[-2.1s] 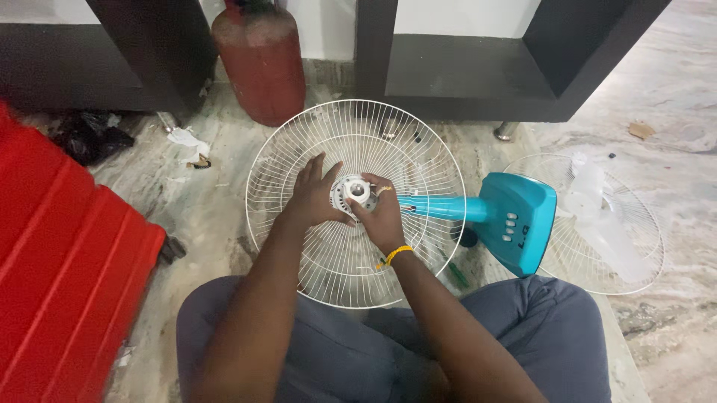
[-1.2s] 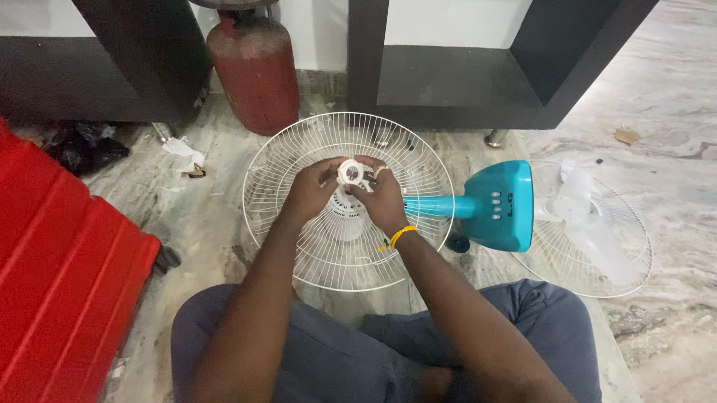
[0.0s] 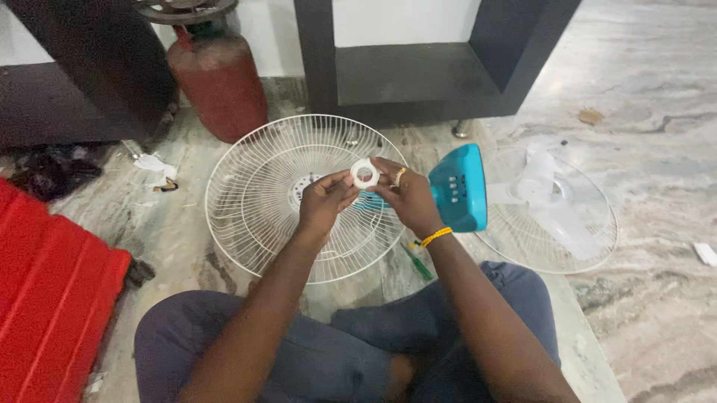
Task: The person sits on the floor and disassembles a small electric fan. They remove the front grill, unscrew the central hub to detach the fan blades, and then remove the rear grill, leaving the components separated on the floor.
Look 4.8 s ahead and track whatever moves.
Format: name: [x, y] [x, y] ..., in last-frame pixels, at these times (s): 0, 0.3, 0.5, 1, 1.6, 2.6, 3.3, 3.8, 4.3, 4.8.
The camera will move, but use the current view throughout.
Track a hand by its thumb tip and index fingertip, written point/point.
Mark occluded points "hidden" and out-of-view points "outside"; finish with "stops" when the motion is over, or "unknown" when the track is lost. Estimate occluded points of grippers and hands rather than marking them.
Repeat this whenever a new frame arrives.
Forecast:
white plastic lock nut: [364, 174] [432, 164] [505, 166] [525, 205] [517, 213] stops
dark round blade cap: [431, 228] [431, 228] [431, 228] [431, 228] [431, 228] [431, 228] hidden hidden hidden [470, 216]
left hand: [348, 178]/[353, 171] [421, 175]/[423, 168] [491, 181]/[489, 169] [537, 225]/[523, 207] [517, 219]/[511, 216] [531, 218]/[505, 202] [470, 209]/[475, 204] [401, 241]/[396, 233] [406, 231]/[408, 236] [454, 209]/[459, 210]
right hand: [371, 188]/[372, 156] [449, 175]/[446, 156] [524, 171]/[523, 156] [537, 211]/[543, 206] [528, 213]/[537, 215] [536, 219]/[538, 210] [502, 204]/[487, 197] [421, 248]/[412, 244] [409, 238]/[414, 230] [480, 229]/[471, 205]

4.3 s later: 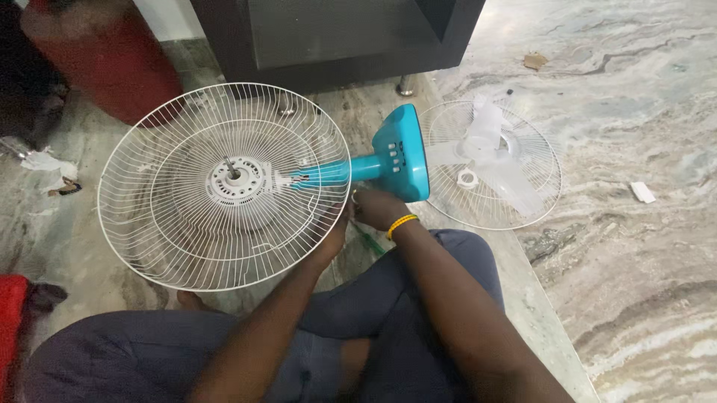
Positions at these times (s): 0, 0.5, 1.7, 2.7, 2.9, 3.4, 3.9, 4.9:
dark round blade cap: hidden [405, 190] [484, 182] stops
left hand: [348, 209]/[351, 214] [389, 184]/[398, 183] [475, 171]/[444, 160] [475, 201]/[472, 180] [473, 200]/[465, 173] [478, 190]/[475, 162] [459, 115]/[465, 95] [234, 190]/[226, 170]
right hand: [353, 216]/[358, 207] [417, 204]/[406, 178] [487, 182]/[497, 171] [492, 183]/[499, 170] [494, 183]/[498, 171] [499, 175]/[498, 161] [472, 124]/[473, 96] [247, 189]/[233, 172]

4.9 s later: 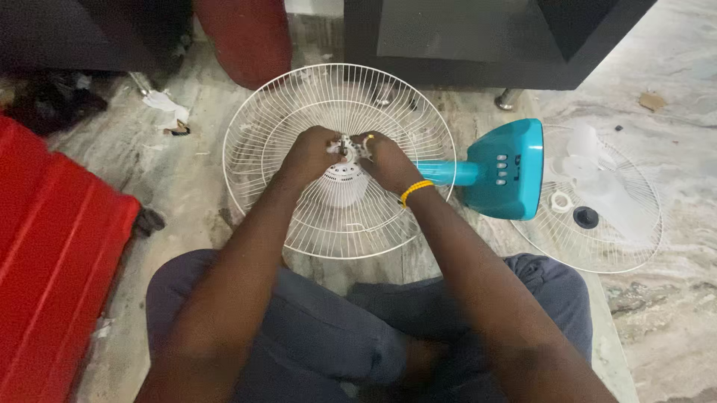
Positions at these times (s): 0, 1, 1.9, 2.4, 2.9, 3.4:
white wire rear fan grill: [341, 159] [329, 159] [332, 155] [326, 152] [326, 130] [304, 95]
left hand: [342, 162]/[339, 141] [333, 162]/[325, 153] [240, 122]/[225, 103] [219, 141]/[225, 142] [206, 116]/[212, 109] [107, 89]/[162, 66]
right hand: [360, 163]/[351, 144] [342, 180]/[353, 146] [401, 150]/[416, 123] [429, 162]/[419, 154] [436, 156]/[439, 128] [440, 149]/[480, 63]

